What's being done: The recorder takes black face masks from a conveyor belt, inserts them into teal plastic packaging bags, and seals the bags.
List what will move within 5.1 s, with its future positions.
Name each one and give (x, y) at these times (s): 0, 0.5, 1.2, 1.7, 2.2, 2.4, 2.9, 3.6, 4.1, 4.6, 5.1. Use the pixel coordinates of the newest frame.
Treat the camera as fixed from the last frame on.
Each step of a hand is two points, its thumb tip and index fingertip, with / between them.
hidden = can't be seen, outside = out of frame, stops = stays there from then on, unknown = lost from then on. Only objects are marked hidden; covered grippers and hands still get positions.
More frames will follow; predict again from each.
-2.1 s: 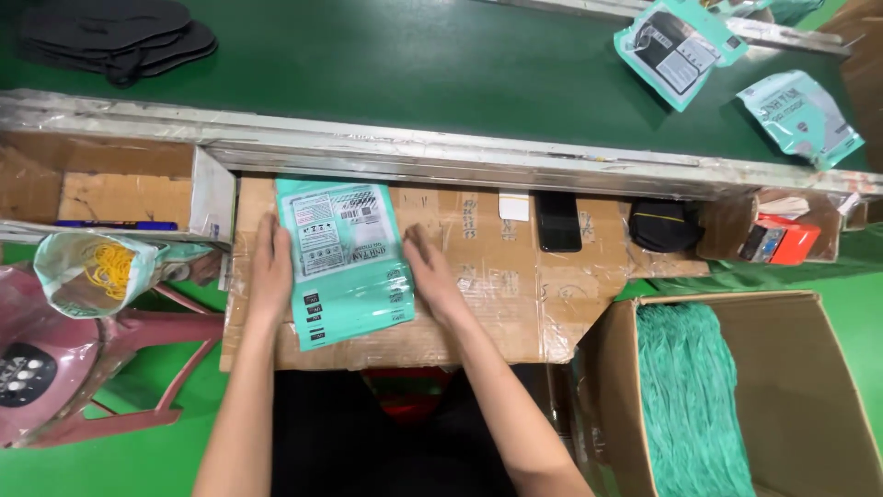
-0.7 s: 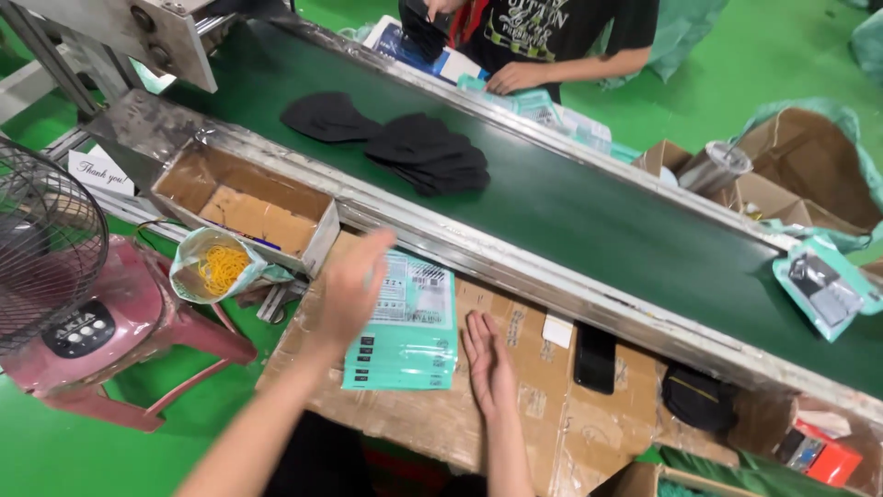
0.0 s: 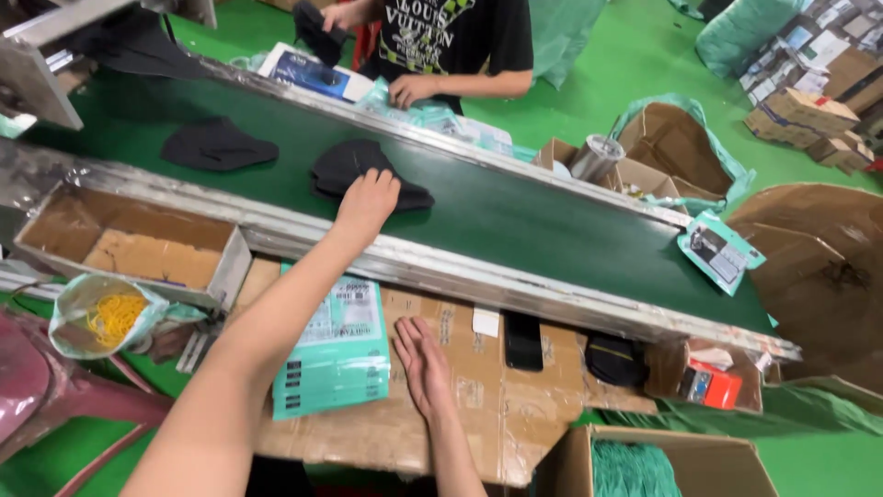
stack of black face masks: (362, 173) (484, 331) (449, 364) (446, 367) (402, 372) (403, 393) (417, 380) (396, 310) (393, 370) (391, 427) (387, 449)
teal plastic packaging bag: (335, 331) (335, 331) (335, 331) (323, 319) (344, 317) (365, 316) (351, 332) (375, 310) (409, 404) (391, 411) (387, 428)
left hand: (382, 202)/(390, 185) (453, 352)/(461, 310) (442, 401)/(431, 332) (323, 363)/(331, 342) (327, 374)/(338, 351) (346, 360)/(341, 358) (363, 386)/(335, 355) (388, 411)/(391, 388) (380, 418)/(397, 391) (304, 420)/(314, 405) (346, 408)/(346, 399)
right hand: (424, 335)/(413, 317) (482, 370)/(496, 347) (446, 403)/(477, 354) (467, 390)/(471, 369) (392, 372)/(397, 365) (389, 386)/(403, 378) (415, 369)/(442, 348) (417, 375)/(410, 361) (423, 422)/(431, 400) (472, 395)/(473, 389) (455, 393)/(456, 399)

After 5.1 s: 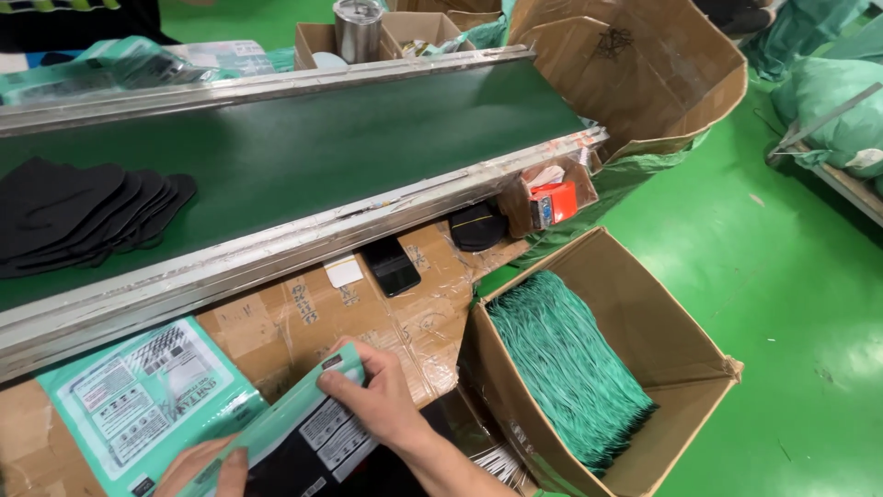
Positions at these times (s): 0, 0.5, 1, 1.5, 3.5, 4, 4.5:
stack of black face masks: (304, 456) (258, 461) (402, 103) stops
teal plastic packaging bag: (290, 439) (250, 441) (399, 109) stops
left hand: (236, 450)/(233, 439) (196, 437)/(200, 427) (96, 471)/(51, 452) (48, 420)/(20, 407) unknown
right hand: (319, 381)/(326, 384) (306, 437)/(307, 418) (302, 302)/(291, 280) (179, 324)/(184, 302) (204, 377)/(208, 342) (232, 380)/(226, 349) (273, 345)/(244, 342)

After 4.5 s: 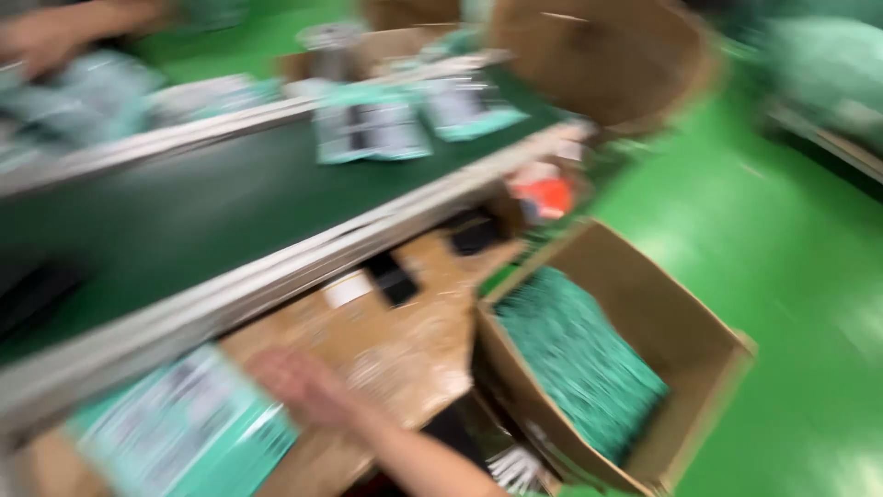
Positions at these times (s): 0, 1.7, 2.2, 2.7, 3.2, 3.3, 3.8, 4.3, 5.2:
stack of black face masks: (30, 297) (363, 310) (363, 322) (364, 332) (365, 342) (360, 333) (352, 318) (277, 359) (309, 364)
teal plastic packaging bag: (179, 421) (179, 421) (179, 421) (179, 421) (179, 421) (179, 421) (179, 421) (150, 372) (242, 339)
right hand: (285, 359)/(257, 357) (368, 354)/(369, 293) unknown

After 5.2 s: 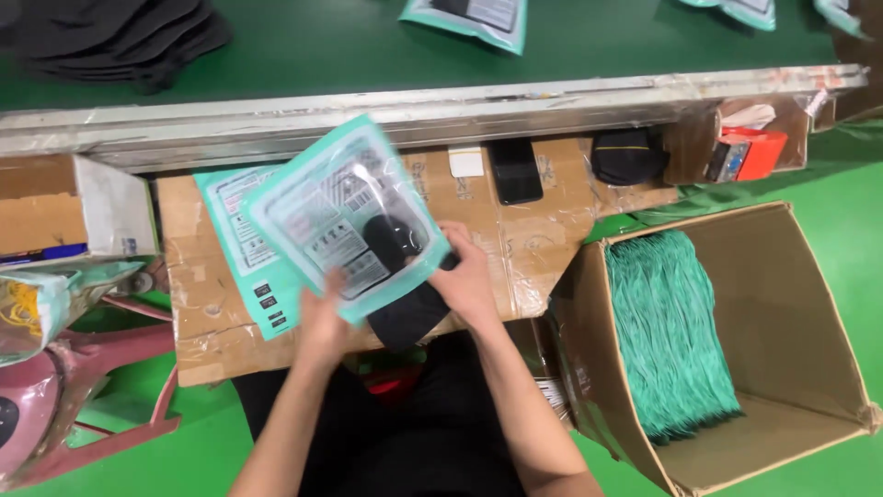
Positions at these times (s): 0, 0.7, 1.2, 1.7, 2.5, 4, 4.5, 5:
stack of black face masks: (407, 276) (397, 240) (422, 323) (429, 340) (426, 347) (709, 40) stops
teal plastic packaging bag: (352, 217) (391, 233) (392, 301) (404, 317) (420, 332) (706, 29) stops
single black face mask: hidden hidden hidden hidden (331, 3) (331, 3) (347, 61) (345, 81)
left hand: (333, 271)/(313, 244) (453, 358)/(459, 357) (326, 281)/(332, 268) unknown
right hand: (417, 262)/(426, 244) (449, 280)/(452, 266) (498, 311)/(521, 280) (465, 293)/(469, 282) (443, 315)/(450, 314) (710, 251)/(709, 252) (855, 144)/(863, 180) outside

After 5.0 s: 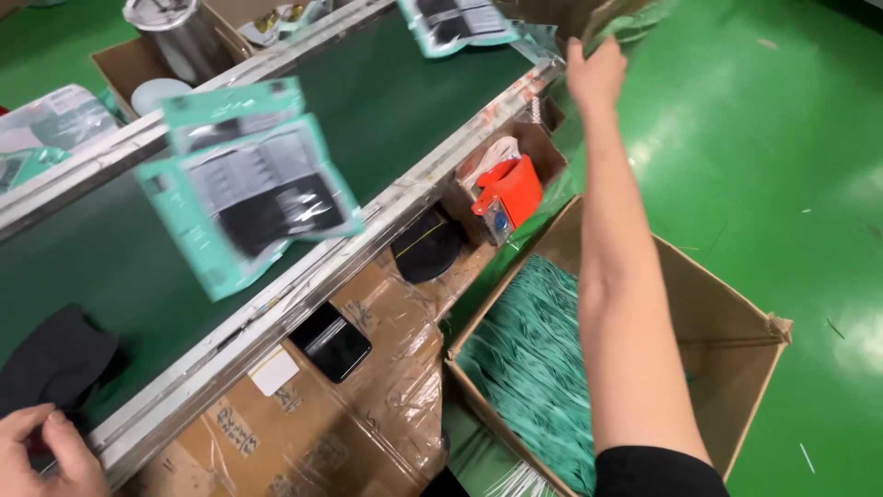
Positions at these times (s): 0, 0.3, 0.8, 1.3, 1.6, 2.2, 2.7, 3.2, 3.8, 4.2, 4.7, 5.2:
single black face mask: (55, 362) (79, 362) outside outside hidden hidden hidden hidden hidden hidden hidden hidden
stack of black face masks: hidden hidden outside outside (248, 484) (280, 490) (294, 455) (263, 447) outside outside outside outside
large rounded cardboard bin: (573, 17) outside outside stops
left hand: (51, 441)/(53, 431) (25, 443)/(17, 434) outside outside outside outside outside/(223, 471) outside outside outside outside outside
right hand: (574, 35)/(591, 38) (537, 59)/(560, 57) (519, 245)/(518, 213) (303, 479)/(253, 457) outside outside/(252, 439) (316, 480)/(300, 418) (264, 445)/(257, 426) outside outside outside outside

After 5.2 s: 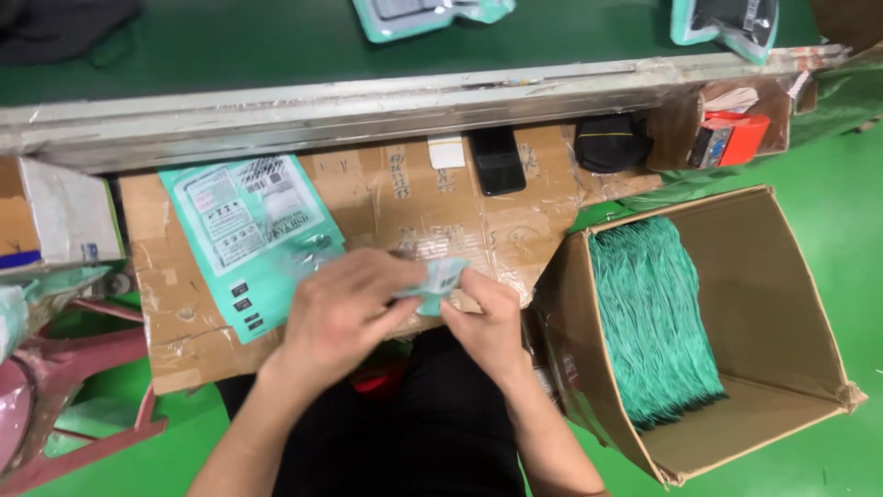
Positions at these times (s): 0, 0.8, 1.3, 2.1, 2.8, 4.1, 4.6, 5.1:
stack of black face masks: (399, 238) (413, 315) (431, 224) outside outside outside hidden hidden
teal plastic packaging bag: (379, 273) (422, 292) (446, 206) outside outside outside hidden hidden
single black face mask: hidden outside outside outside (388, 242) (448, 273) (412, 247) (405, 259)
left hand: (413, 296)/(412, 266) (373, 278)/(375, 267) (326, 214)/(317, 189) (29, 15)/outside (353, 244)/(357, 229) (418, 285)/(429, 292) (432, 290)/(433, 282) (429, 294)/(427, 293)
right hand: (437, 293)/(444, 280) (464, 259)/(465, 253) (465, 199)/(472, 196) (406, 233)/(400, 219) (430, 226)/(435, 200) (498, 250)/(515, 221) (441, 297)/(444, 279) (440, 297)/(446, 286)

